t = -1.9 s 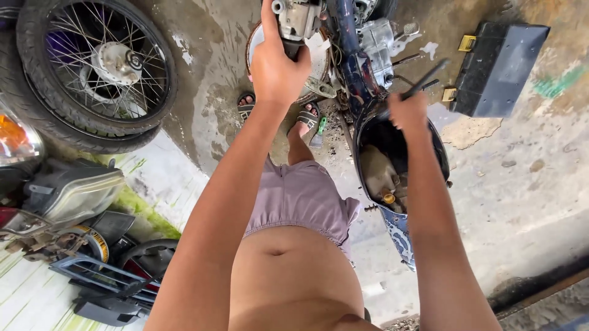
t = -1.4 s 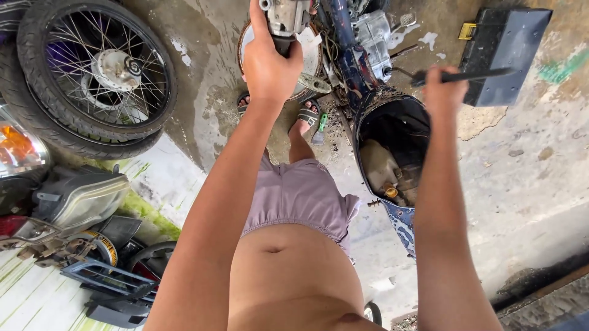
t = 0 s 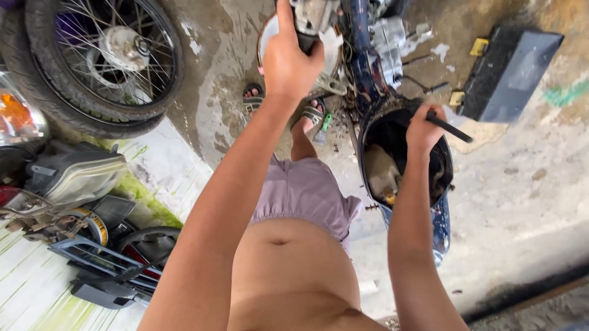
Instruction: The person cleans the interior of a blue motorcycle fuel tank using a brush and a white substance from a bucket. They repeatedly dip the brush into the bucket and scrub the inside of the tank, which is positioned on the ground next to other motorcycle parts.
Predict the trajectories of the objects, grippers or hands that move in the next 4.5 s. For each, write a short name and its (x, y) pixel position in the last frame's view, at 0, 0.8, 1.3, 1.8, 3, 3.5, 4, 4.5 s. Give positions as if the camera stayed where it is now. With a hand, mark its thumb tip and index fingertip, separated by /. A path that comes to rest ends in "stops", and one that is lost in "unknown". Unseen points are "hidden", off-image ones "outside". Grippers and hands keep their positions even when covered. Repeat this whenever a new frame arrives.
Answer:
black brush with red collar: (442, 124) (421, 118) (396, 118) (408, 124) (367, 117) (328, 80) (359, 186) (391, 178)
small red and white bucket: (300, 51) (304, 50) (301, 46) (304, 50) (322, 57) (316, 56) (309, 63) (314, 61)
left hand: (314, 39)/outside (314, 41)/outside (313, 36)/outside (312, 38)/outside (313, 32)/outside (319, 37)/outside (309, 27)/outside (306, 25)/outside
right hand: (430, 103)/(422, 116) (392, 109)/(388, 119) (376, 116)/(378, 114) (378, 115)/(379, 125) (349, 97)/(355, 90) (325, 61)/(321, 53) (384, 254)/(356, 173) (385, 180)/(394, 180)

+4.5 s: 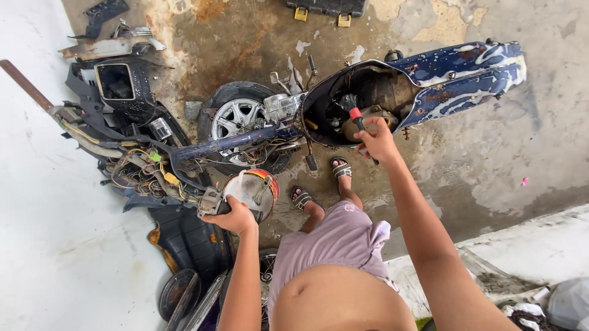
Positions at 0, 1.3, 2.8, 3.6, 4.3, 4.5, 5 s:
black brush with red collar: (361, 126) (372, 85) (323, 115) (365, 84) (369, 81) (379, 81) (386, 83)
left hand: (228, 200)/(203, 208) (228, 202)/(200, 215) (228, 203)/(199, 217) (228, 204)/(202, 218) (231, 204)/(203, 216) (229, 205)/(202, 220) (241, 210)/(215, 224)
right hand: (361, 132)/(365, 122) (373, 96)/(374, 88) (328, 118)/(324, 112) (366, 91)/(366, 88) (373, 86)/(373, 83) (381, 86)/(381, 84) (389, 89)/(391, 85)

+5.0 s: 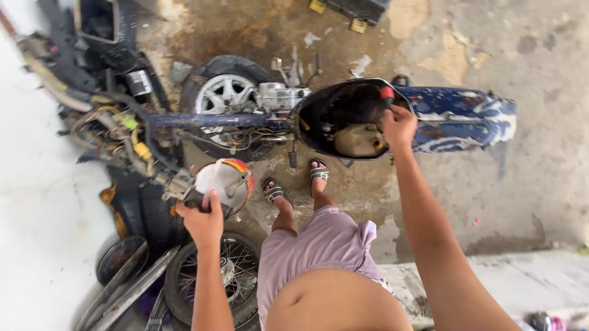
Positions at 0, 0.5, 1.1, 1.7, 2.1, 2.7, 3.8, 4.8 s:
black brush with red collar: (388, 103) (390, 102) (344, 189) (320, 180) (415, 157) (406, 157) (401, 151) (405, 119)
small red and white bucket: (224, 187) (228, 206) (288, 204) (338, 176) (323, 145) (306, 139) (320, 133) (314, 131)
left hand: (214, 194)/(182, 202) (216, 196)/(177, 201) (286, 200)/(284, 202) (335, 177)/(337, 189) (324, 151)/(327, 160) (327, 147)/(326, 160) (316, 123)/(315, 138) (325, 121)/(323, 135)
right hand: (390, 111)/(392, 107) (392, 108)/(393, 106) (357, 194)/(347, 188) (323, 189)/(321, 183) (422, 175)/(414, 162) (405, 166)/(401, 166) (400, 160)/(399, 154) (404, 126)/(405, 122)

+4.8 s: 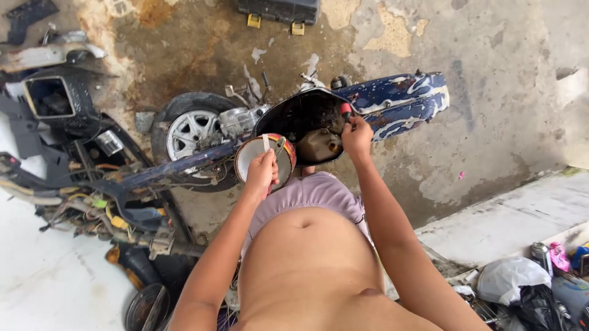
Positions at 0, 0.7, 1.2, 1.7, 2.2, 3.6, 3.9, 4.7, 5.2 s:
black brush with red collar: (348, 118) (351, 133) (348, 123) (353, 142) (351, 138) (353, 114) (351, 112) (355, 128) (360, 130)
small red and white bucket: (265, 161) (267, 161) (265, 160) (267, 160) (266, 162) (255, 159) (256, 161) (259, 164) (274, 152)
left hand: (272, 149)/(274, 162) (273, 150)/(275, 162) (271, 149)/(272, 162) (270, 149)/(272, 163) (274, 151)/(275, 164) (265, 143)/(268, 158) (269, 146)/(272, 160) (267, 151)/(276, 159) (279, 141)/(280, 147)
right hand: (349, 124)/(349, 120) (349, 139)/(350, 136) (347, 131)/(350, 125) (352, 151)/(352, 148) (352, 145)/(350, 143) (353, 124)/(355, 119) (353, 124)/(354, 118) (357, 138)/(357, 132) (362, 139)/(363, 133)

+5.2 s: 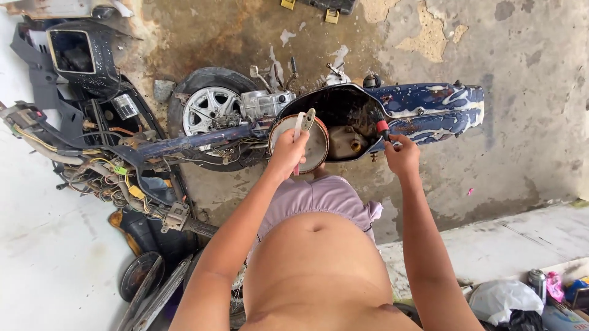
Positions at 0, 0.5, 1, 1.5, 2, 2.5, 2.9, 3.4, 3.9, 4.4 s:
black brush with red collar: (387, 134) (387, 136) (350, 156) (348, 144) (378, 152) (379, 122) (375, 130) (322, 139) (327, 143) (408, 138)
left hand: (307, 133)/(306, 139) (286, 130)/(284, 129) (279, 133)/(279, 135) (283, 135)/(277, 137) (279, 137)/(274, 139) (283, 138)/(281, 125) stops
right hand: (387, 144)/(388, 138) (389, 147)/(389, 139) (364, 169)/(357, 158) (361, 157)/(356, 147) (381, 163)/(381, 157) (380, 130)/(380, 126) (378, 141)/(378, 132) (316, 147)/(313, 138) (319, 142)/(320, 145) (399, 127)/(409, 124)

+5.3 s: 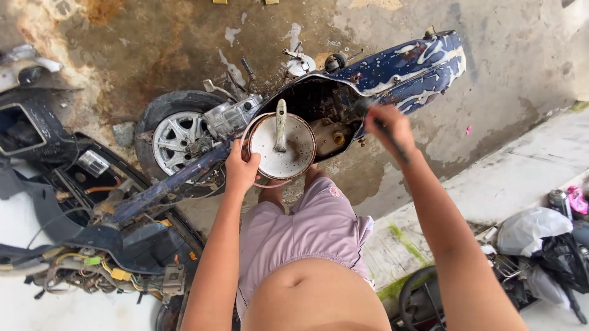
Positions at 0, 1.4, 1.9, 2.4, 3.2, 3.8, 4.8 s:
black brush with red collar: (385, 131) (388, 128) (323, 163) (389, 118) (394, 120) (395, 116) (387, 120)
right hand: (363, 121)/(363, 120) (366, 118)/(365, 115) (308, 165)/(303, 154) (370, 113)/(371, 104) (376, 114)/(371, 106) (381, 114)/(376, 109) (375, 118)/(368, 113)

